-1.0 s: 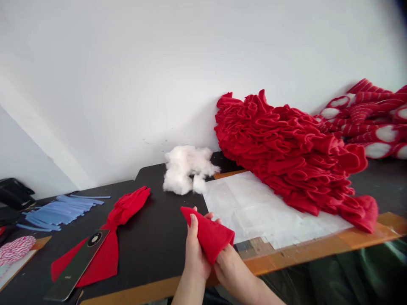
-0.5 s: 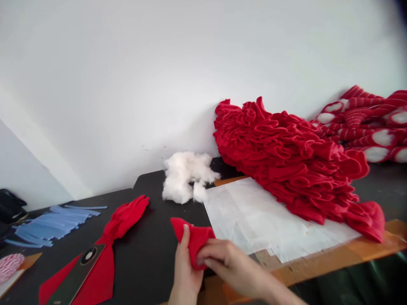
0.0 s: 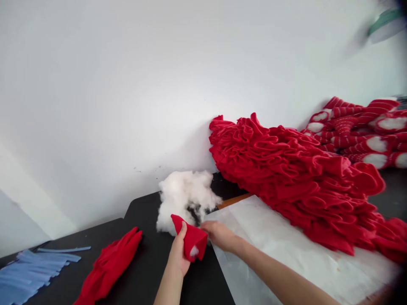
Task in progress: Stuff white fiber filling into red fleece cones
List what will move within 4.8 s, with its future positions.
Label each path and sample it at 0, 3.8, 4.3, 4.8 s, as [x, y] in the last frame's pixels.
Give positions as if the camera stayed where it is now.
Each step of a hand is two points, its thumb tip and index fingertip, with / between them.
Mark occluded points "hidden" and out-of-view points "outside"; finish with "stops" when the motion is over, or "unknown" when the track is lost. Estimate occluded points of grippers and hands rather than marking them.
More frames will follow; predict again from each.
red fleece cone: [191, 238] hidden [207, 232] [218, 256]
pile of white fiber filling: [184, 197] hidden [172, 197] [172, 197]
handful of white fiber filling: hidden [224, 186] [268, 256] [231, 224]

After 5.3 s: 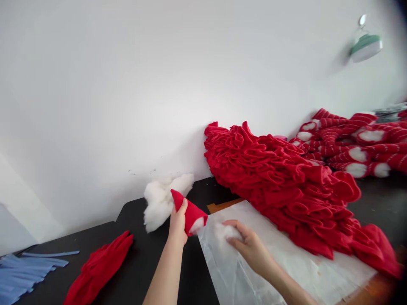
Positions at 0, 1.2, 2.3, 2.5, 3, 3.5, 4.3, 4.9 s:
red fleece cone: [190, 215] [210, 266] [206, 277] [218, 273] [191, 272] [185, 265] [180, 262] [191, 279]
handful of white fiber filling: [226, 234] [217, 293] [218, 304] [225, 295] [203, 284] [203, 287] [193, 286] outside
small white fiber tuft: hidden hidden hidden hidden hidden [201, 269] [202, 205] [202, 205]
left hand: [187, 197]/[186, 198] [200, 285]/[199, 274] [202, 296]/[200, 276] [211, 296]/[210, 286] [191, 261]/[202, 257] [194, 263]/[193, 261] unknown
right hand: [228, 237]/[224, 229] [223, 271]/[224, 267] [221, 291]/[212, 263] [232, 278]/[226, 266] [216, 287]/[210, 265] [201, 291]/[199, 293] [192, 271]/[182, 260] [205, 287]/[198, 276]

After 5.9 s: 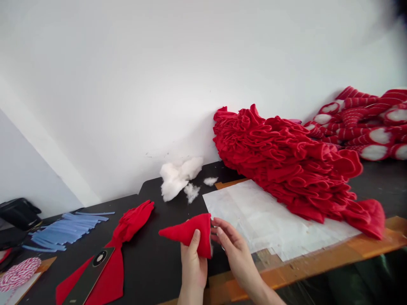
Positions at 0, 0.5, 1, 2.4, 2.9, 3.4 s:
red fleece cone: [192, 233] [208, 236] [199, 232] hidden hidden hidden
small white fiber tuft: [191, 191] [191, 191] [191, 191] [191, 191] [191, 191] [192, 205]
left hand: [200, 227]/[195, 220] [194, 224]/[195, 219] [178, 228]/[188, 222] unknown
right hand: [213, 229]/[208, 221] [221, 231]/[217, 234] [216, 248]/[218, 239] unknown

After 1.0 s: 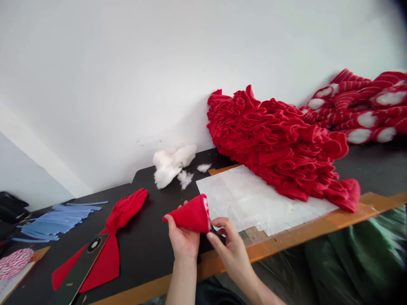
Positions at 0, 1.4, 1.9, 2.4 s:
small white fiber tuft: [185, 179] [185, 179] [185, 179] [185, 191]

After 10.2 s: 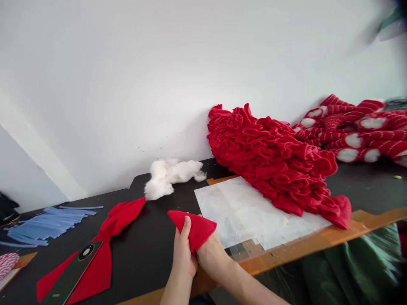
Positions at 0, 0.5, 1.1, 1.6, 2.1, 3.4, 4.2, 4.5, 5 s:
red fleece cone: [195, 228] [197, 229] [203, 222] [200, 230] [199, 231] [203, 235] [193, 236] [183, 232] [162, 216]
left hand: [189, 216]/[188, 213] [186, 216]/[190, 216] [198, 226]/[187, 215] [193, 245]/[192, 234] [197, 242]/[194, 233] [192, 239]/[194, 242] [181, 226]/[184, 221] [181, 222]/[180, 220] [154, 208]/[159, 206]

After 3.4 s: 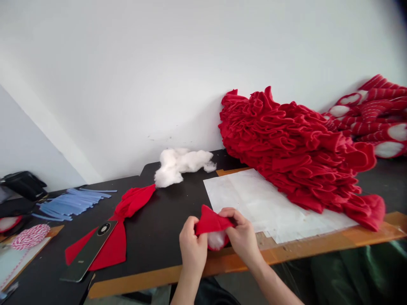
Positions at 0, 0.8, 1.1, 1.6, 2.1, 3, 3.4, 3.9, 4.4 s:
red fleece cone: [212, 224] [202, 224] [193, 220] [171, 203] [189, 205] [191, 217] [194, 219] [196, 224] [202, 223]
left hand: [201, 227]/[203, 229] [191, 213]/[193, 209] [190, 209]/[189, 208] [164, 195]/[168, 194] [182, 197]/[181, 195] [192, 213]/[194, 208] [200, 217]/[192, 207] [188, 212]/[191, 205] [194, 215]/[189, 204]
right hand: [223, 225]/[218, 218] [211, 240]/[200, 227] [207, 236]/[192, 234] [205, 171]/[202, 173] [200, 211]/[188, 207] [198, 226]/[188, 218] [215, 217]/[213, 205] [204, 241]/[189, 228] [193, 228]/[189, 209]

